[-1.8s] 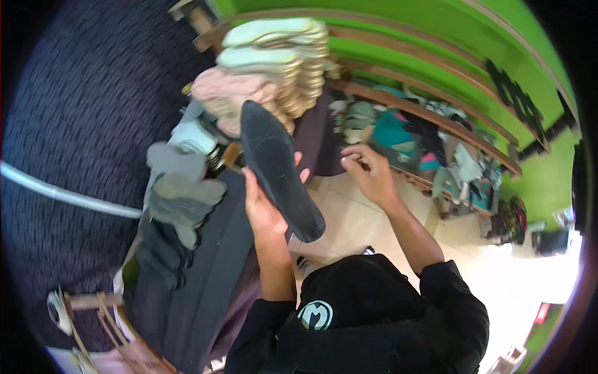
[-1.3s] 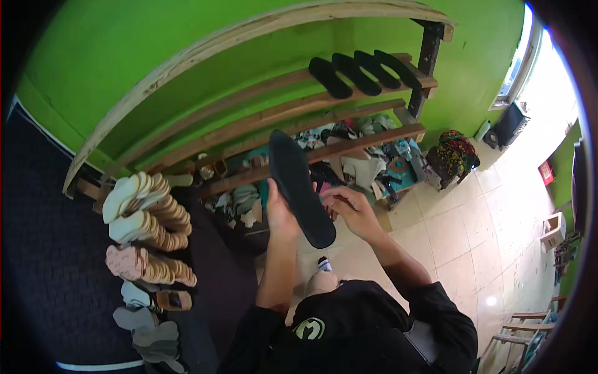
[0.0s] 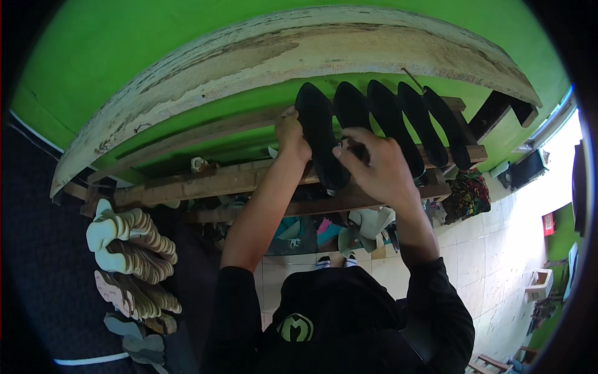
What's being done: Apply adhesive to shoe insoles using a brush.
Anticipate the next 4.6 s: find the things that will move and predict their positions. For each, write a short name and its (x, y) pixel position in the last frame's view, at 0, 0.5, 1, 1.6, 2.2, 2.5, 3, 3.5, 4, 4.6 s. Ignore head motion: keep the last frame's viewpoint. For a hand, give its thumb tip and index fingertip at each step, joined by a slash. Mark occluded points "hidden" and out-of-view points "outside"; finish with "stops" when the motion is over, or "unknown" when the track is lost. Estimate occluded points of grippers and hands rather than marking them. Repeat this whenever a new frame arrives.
left hand: (296, 110)/(306, 103) (284, 120)/(290, 120) (284, 116)/(286, 115) (278, 122)/(291, 122) (196, 248)/(190, 235) outside/(159, 372) outside outside outside outside
right hand: (340, 151)/(349, 136) (385, 144)/(388, 129) (397, 152)/(398, 137) (405, 158)/(405, 143) (278, 210)/(273, 196) (188, 314)/(180, 308) outside/(162, 372) outside/(149, 367) stops

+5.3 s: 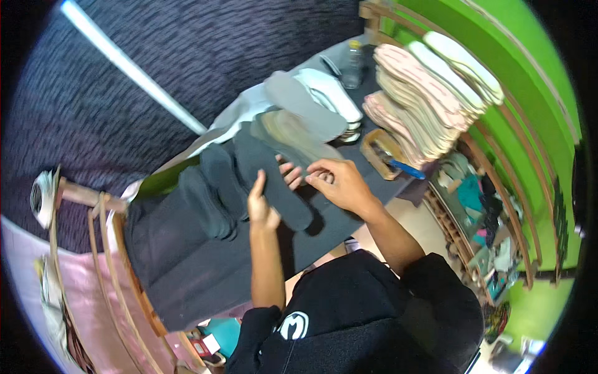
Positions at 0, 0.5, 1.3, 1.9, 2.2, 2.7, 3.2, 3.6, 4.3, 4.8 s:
black insole: (271, 180) (304, 176) (319, 164) (332, 158) (340, 158) (337, 149) (334, 154) (312, 136) (316, 144) (319, 146)
blue-handled glue brush: (400, 165) (397, 168) (393, 147) (406, 144) (416, 127) (360, 144) (367, 118) (341, 147) (343, 111) (359, 131)
left hand: (258, 169)/(279, 157) (282, 167)/(309, 156) (290, 150)/(327, 145) (306, 143)/(339, 140) (314, 140)/(347, 137) (311, 134)/(339, 129) (307, 141)/(340, 136) (281, 121)/(318, 113) (283, 130)/(319, 121) (287, 131)/(323, 125)
right hand: (314, 182)/(314, 173) (409, 181)/(403, 166) (394, 149)/(393, 141) (412, 143)/(413, 138) (425, 128)/(427, 121) (376, 164)/(370, 151) (376, 121)/(373, 111) (366, 164)/(351, 156) (358, 130)/(348, 117) (368, 137)/(364, 125)

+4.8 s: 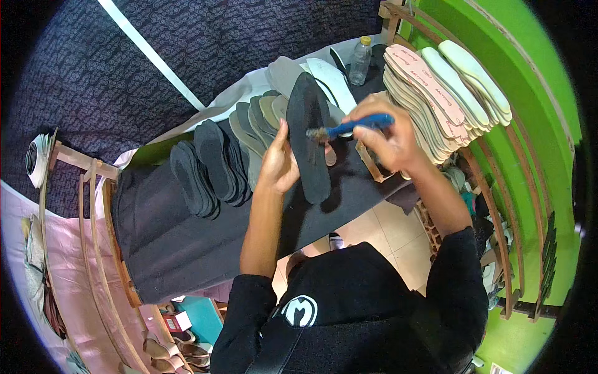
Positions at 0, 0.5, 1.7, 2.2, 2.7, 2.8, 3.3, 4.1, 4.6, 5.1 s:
black insole: (309, 137) (309, 138) (314, 127) (299, 133) (301, 122) (296, 116) (293, 109) (289, 116) (292, 112) (295, 111)
blue-handled glue brush: (349, 126) (336, 158) (351, 136) (337, 204) (341, 113) (329, 141) (344, 148) (351, 166) (336, 141) (357, 146)
left hand: (278, 117)/(316, 116) (276, 119)/(312, 115) (279, 106)/(320, 102) (266, 110)/(308, 102) (263, 99)/(312, 96) (256, 95)/(304, 88) (253, 90)/(299, 80) (248, 91)/(293, 78) (253, 92)/(297, 76) (257, 93)/(302, 80)
right hand: (357, 133)/(354, 120) (354, 180)/(343, 168) (359, 141)/(354, 130) (358, 222)/(347, 212) (347, 134)/(342, 120) (346, 163)/(337, 152) (353, 156)/(346, 143) (365, 171)/(358, 162) (354, 163)/(346, 151) (365, 152)/(361, 142)

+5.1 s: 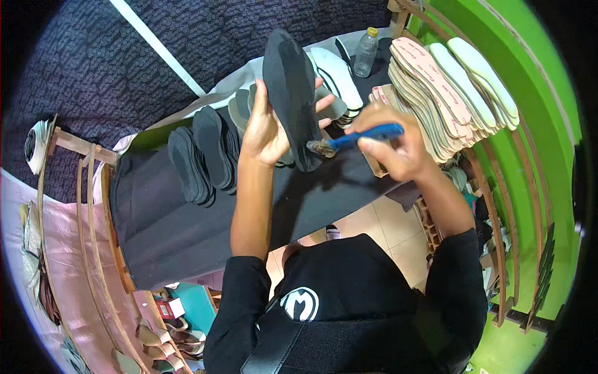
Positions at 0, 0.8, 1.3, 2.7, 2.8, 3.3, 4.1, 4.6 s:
black insole: (293, 100) (289, 103) (279, 90) (287, 99) (293, 104) (299, 122) (302, 142) (307, 147)
blue-handled glue brush: (355, 138) (359, 148) (334, 163) (356, 148) (353, 131) (348, 168) (335, 173) (340, 102)
left hand: (254, 80)/(302, 69) (249, 83)/(294, 69) (237, 67)/(284, 53) (243, 81)/(290, 66) (253, 83)/(298, 70) (265, 105)/(307, 94) (271, 126)/(309, 115) (276, 131)/(316, 120)
right hand: (363, 146)/(359, 134) (367, 153)/(365, 141) (342, 176)/(340, 170) (368, 159)/(363, 145) (365, 143)/(361, 130) (362, 175)/(352, 166) (350, 183)/(341, 174) (346, 118)/(341, 106)

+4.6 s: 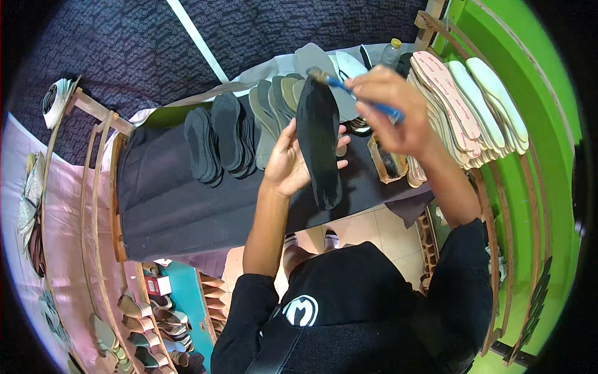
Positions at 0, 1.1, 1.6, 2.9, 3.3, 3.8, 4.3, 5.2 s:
black insole: (319, 140) (308, 134) (320, 137) (292, 131) (273, 124) (260, 127) (236, 130) (237, 116)
blue-handled glue brush: (355, 94) (351, 169) (365, 83) (306, 119) (293, 91) (261, 151) (240, 188) (251, 155)
left hand: (292, 120)/(331, 116) (280, 117)/(317, 109) (291, 117)/(333, 115) (266, 112)/(300, 105) (249, 104)/(284, 98) (239, 106)/(274, 102) (214, 113)/(249, 106) (210, 93)/(243, 83)
right hand: (359, 112)/(355, 97) (357, 181)/(351, 170) (365, 98)/(366, 85) (329, 148)/(309, 129) (302, 114)/(293, 97) (269, 167)/(258, 154) (260, 212)/(236, 199) (265, 184)/(250, 173)

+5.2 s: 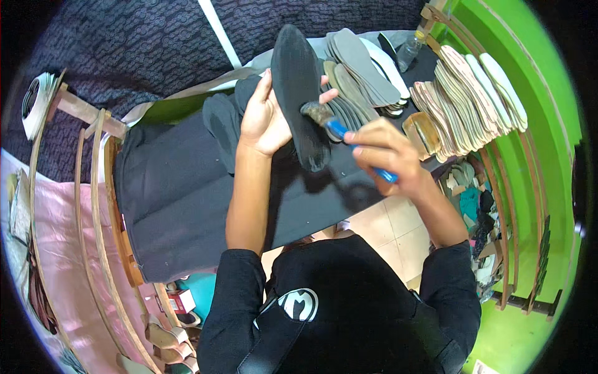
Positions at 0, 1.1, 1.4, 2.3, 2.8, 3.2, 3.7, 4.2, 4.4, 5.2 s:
black insole: (300, 97) (309, 99) (357, 116) (426, 143) (492, 224) (524, 250) (541, 224) (539, 211) stops
blue-handled glue brush: (349, 138) (453, 133) (431, 142) (442, 153) (442, 153) (442, 153) (442, 153) hidden hidden hidden
left hand: (265, 71)/(307, 62) (280, 73)/(318, 68) (332, 87)/(368, 89) (412, 114)/(437, 121) (498, 197)/(507, 209) (527, 227)/(532, 236) (546, 199)/(545, 202) (544, 192)/(541, 195) (543, 193)/(540, 195) (539, 200)/(535, 197)
right hand: (361, 168)/(357, 157) (460, 139)/(463, 133) (436, 149)/(438, 142) (439, 175)/(434, 168) (476, 256)/(478, 251) (509, 274)/(511, 270) (536, 242)/(538, 239) (539, 225)/(539, 223) stops

